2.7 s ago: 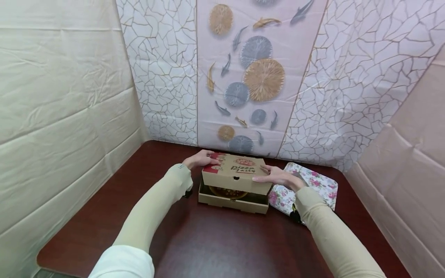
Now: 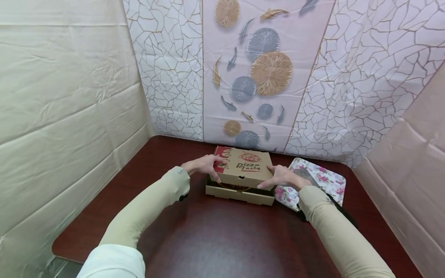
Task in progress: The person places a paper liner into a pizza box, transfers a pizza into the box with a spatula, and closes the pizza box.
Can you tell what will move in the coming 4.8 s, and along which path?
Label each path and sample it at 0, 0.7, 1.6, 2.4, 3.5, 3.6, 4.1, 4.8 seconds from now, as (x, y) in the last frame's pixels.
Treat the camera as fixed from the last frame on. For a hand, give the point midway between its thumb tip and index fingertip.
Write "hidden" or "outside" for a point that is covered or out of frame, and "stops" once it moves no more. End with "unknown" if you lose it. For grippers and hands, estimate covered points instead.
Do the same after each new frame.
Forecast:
right hand: (267, 174) (266, 178) (265, 183) (265, 182) stops

